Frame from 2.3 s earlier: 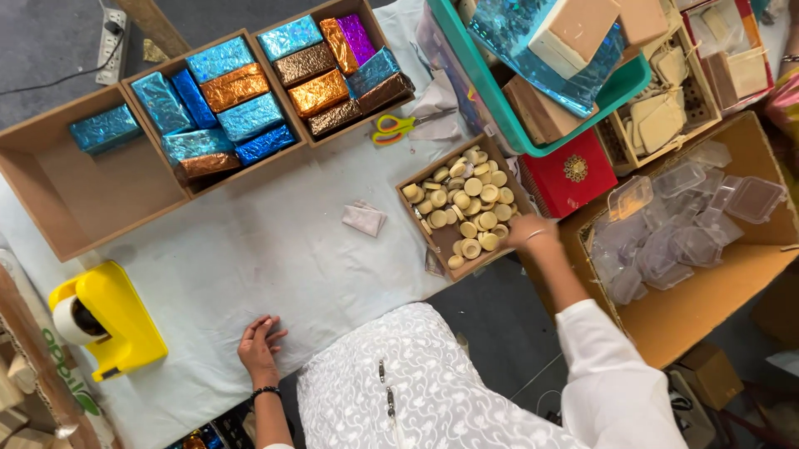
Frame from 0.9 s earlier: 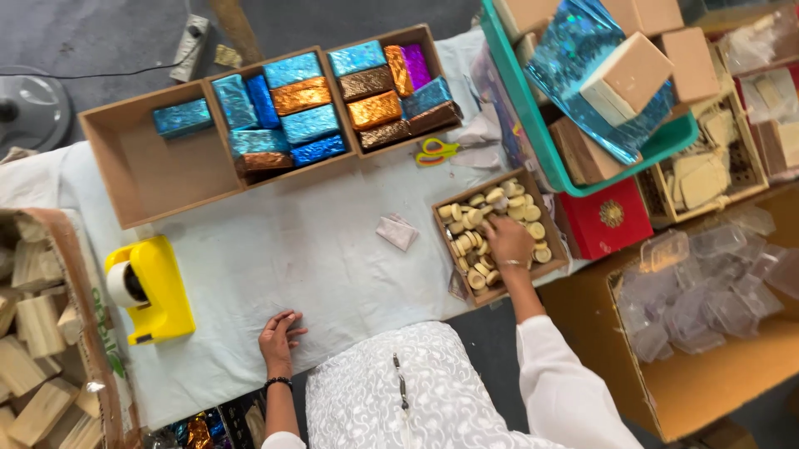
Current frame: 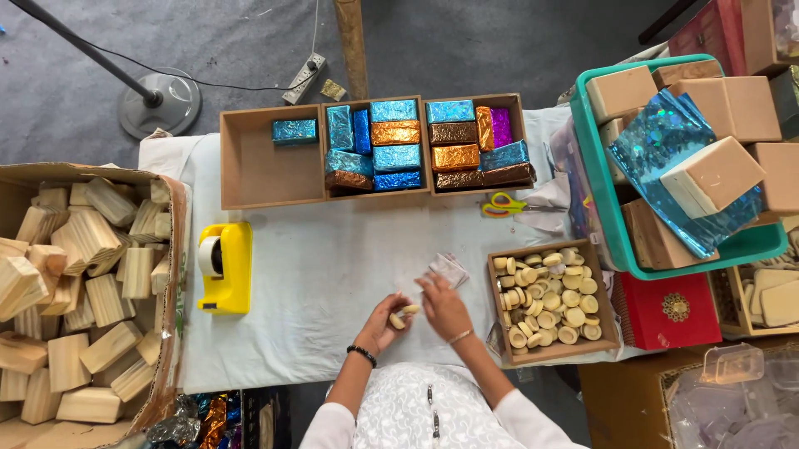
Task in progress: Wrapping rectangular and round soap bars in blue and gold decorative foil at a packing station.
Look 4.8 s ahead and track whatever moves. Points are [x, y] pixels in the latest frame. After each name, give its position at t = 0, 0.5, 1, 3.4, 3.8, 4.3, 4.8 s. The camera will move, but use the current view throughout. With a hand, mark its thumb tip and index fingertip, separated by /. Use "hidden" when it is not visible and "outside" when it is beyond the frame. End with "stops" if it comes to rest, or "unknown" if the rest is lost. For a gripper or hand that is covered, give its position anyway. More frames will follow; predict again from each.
small white cloth: [449, 269] [473, 298] [459, 289] hidden hidden hidden hidden
round wooden disc: [397, 321] [426, 264] [438, 236] stops
round wooden disc: [411, 309] [436, 256] [468, 208] stops
left hand: [397, 291]/[405, 299] [421, 248]/[428, 246] [376, 300]/[388, 294] [104, 300]/[75, 294] [126, 331]/[120, 317] [123, 237]/[120, 213] [143, 254]/[136, 222]
right hand: [421, 296]/[415, 280] [469, 321]/[466, 305] [461, 303]/[455, 292] [421, 296]/[434, 263] [408, 300]/[421, 270] [400, 316]/[408, 285] [399, 331]/[408, 300]

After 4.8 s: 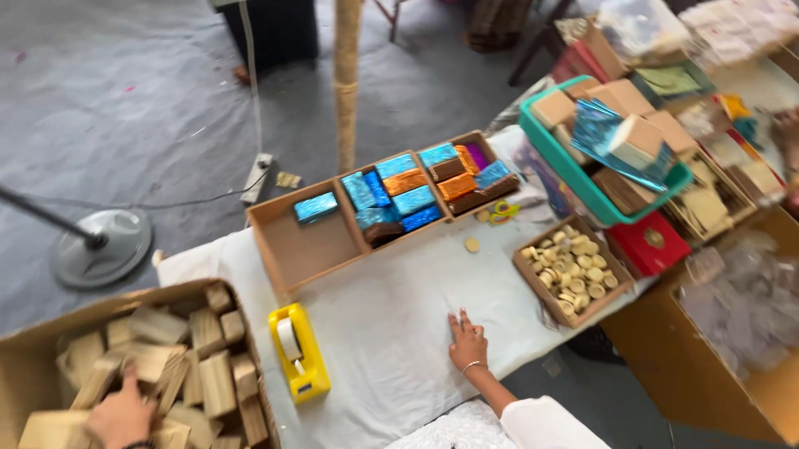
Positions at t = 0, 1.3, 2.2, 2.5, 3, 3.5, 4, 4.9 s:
small white cloth: hidden hidden [453, 308] [411, 310] [441, 298] [471, 286] [470, 299] hidden
wooden box with swivel lid: [147, 363] [457, 322] [423, 310] [414, 310] [413, 313] [434, 307] [457, 285] [468, 314]
left hand: [157, 396]/[137, 363] [441, 306]/[452, 305] [409, 340]/[388, 307] [408, 332]/[392, 313] [391, 330]/[394, 329] [426, 330]/[414, 298] [439, 305]/[467, 297] [469, 326]/[475, 333]
right hand: [456, 346]/[451, 315] [460, 287]/[443, 293] [460, 309]/[455, 301] [412, 315]/[418, 310] [415, 321]/[420, 320] [472, 275]/[468, 280] [459, 320]/[463, 316] [468, 274]/[460, 247]

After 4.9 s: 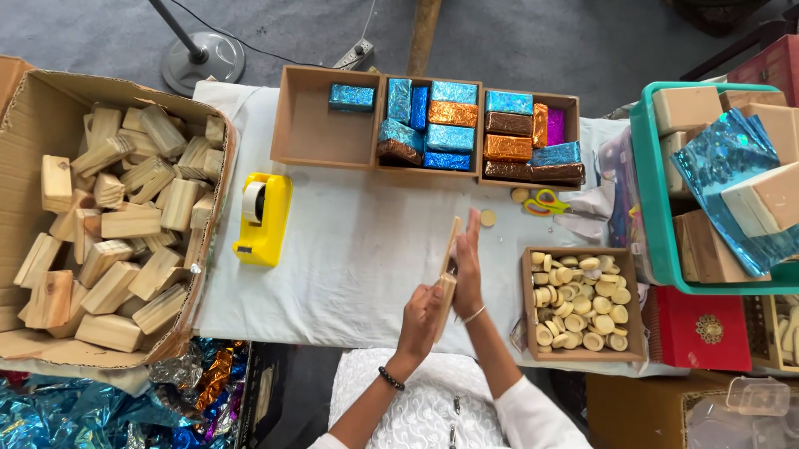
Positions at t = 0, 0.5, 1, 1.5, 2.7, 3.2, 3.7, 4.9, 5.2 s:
small white cloth: hidden hidden [445, 277] [456, 269] [459, 238] [459, 203] [471, 252] [535, 220] [449, 236]
wooden box with swivel lid: [446, 277] [438, 310] [401, 293] [424, 319] [413, 276] [409, 198] [407, 227] [442, 267] [485, 213]
left hand: [436, 286]/[444, 300] [439, 329]/[439, 331] [398, 315]/[398, 305] [411, 336]/[433, 315] [385, 302]/[406, 276] [424, 249]/[373, 180] [418, 254]/[421, 213] [437, 211]/[456, 223] [440, 207]/[468, 198]
right hand: [462, 236]/[478, 209] [461, 223]/[457, 236] [446, 276]/[443, 257] [445, 274]/[448, 248] [450, 237]/[447, 234] [447, 194]/[453, 193] [478, 232]/[465, 237] [542, 206]/[521, 207] [452, 219]/[440, 190]

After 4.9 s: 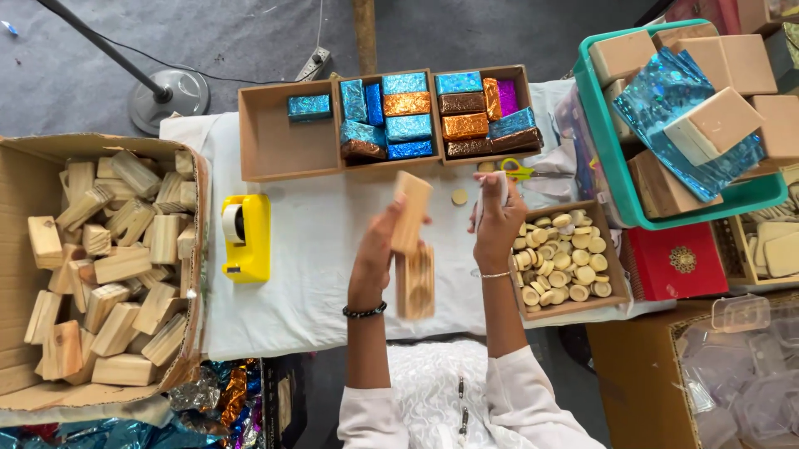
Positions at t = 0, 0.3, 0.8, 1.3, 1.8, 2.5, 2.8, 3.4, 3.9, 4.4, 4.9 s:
small white cloth: [492, 190] [407, 218] [462, 200] [459, 202] [444, 217] [445, 216] [417, 246] [425, 236] [434, 235] [433, 201] [402, 231]
wooden box with swivel lid: [413, 249] [446, 192] [406, 232] [416, 266] [425, 276] [430, 277] [417, 261] [414, 250] [413, 264] [423, 270] [371, 244]
left hand: [398, 198]/[421, 206] [400, 193]/[429, 181] [367, 192]/[402, 193] [422, 210]/[428, 252] [417, 210]/[440, 248] [400, 221]/[443, 243] [375, 218]/[421, 206] [374, 214]/[417, 221] [391, 210]/[428, 227] [396, 211]/[425, 233] [331, 210]/[352, 215]
right hand: [494, 176]/[478, 181] [406, 201]/[392, 177] [477, 178]/[453, 184] [476, 179]/[455, 194] [455, 191]/[439, 211] [459, 188]/[442, 213] [422, 210]/[413, 197] [438, 196]/[419, 196] [450, 196]/[433, 221] [421, 181]/[422, 205] [405, 225]/[406, 204]

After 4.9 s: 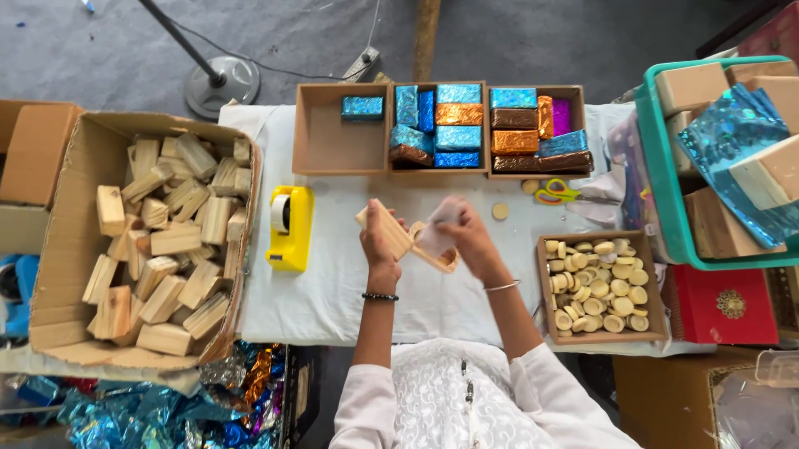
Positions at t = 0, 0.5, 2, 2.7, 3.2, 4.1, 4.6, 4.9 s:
small white cloth: [437, 231] [424, 242] [444, 246] [432, 269] [438, 265] [469, 214] [476, 220] [479, 222]
wooden box with swivel lid: [406, 241] [401, 235] [425, 248] [423, 259] [442, 244] [422, 245] [441, 277] [443, 270]
left hand: [370, 203]/[389, 210] [364, 201]/[388, 189] [397, 236]/[425, 239] [424, 263]/[446, 273] [426, 245]/[437, 238] [394, 225]/[423, 234] [427, 240]/[450, 243] [420, 251]/[441, 247]
right hand: [441, 225]/[443, 204] [420, 238]/[416, 223] [463, 247]/[453, 261] [447, 286]/[434, 275] [445, 259]/[441, 269] [471, 228]/[477, 224] [431, 222]/[424, 217] [481, 195]/[462, 207]

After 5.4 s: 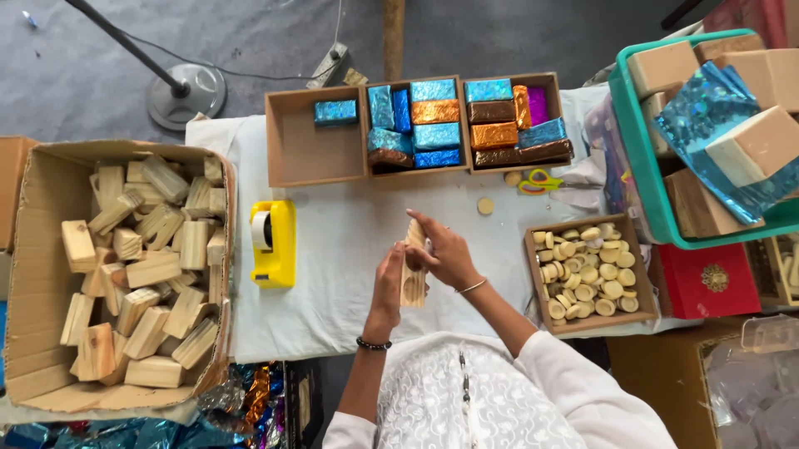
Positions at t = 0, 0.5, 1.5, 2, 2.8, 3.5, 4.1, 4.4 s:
small white cloth: [448, 244] [427, 266] hidden hidden hidden hidden [454, 272] hidden
wooden box with swivel lid: [413, 266] [402, 242] [377, 262] [421, 270] [397, 272] [435, 285] [420, 293] [425, 252]
left hand: [396, 245]/[415, 250] [370, 253]/[408, 263] [341, 266]/[374, 229] [399, 261]/[418, 241] [355, 259]/[393, 241] [445, 294]/[432, 271] [446, 305]/[438, 271] [405, 266]/[398, 252]
right hand: [407, 248]/[412, 212] [424, 268]/[416, 254] [408, 279]/[411, 237] [404, 272]/[390, 232] [402, 286]/[381, 266] [417, 249]/[411, 257] [435, 253]/[407, 246] [437, 270]/[419, 241]

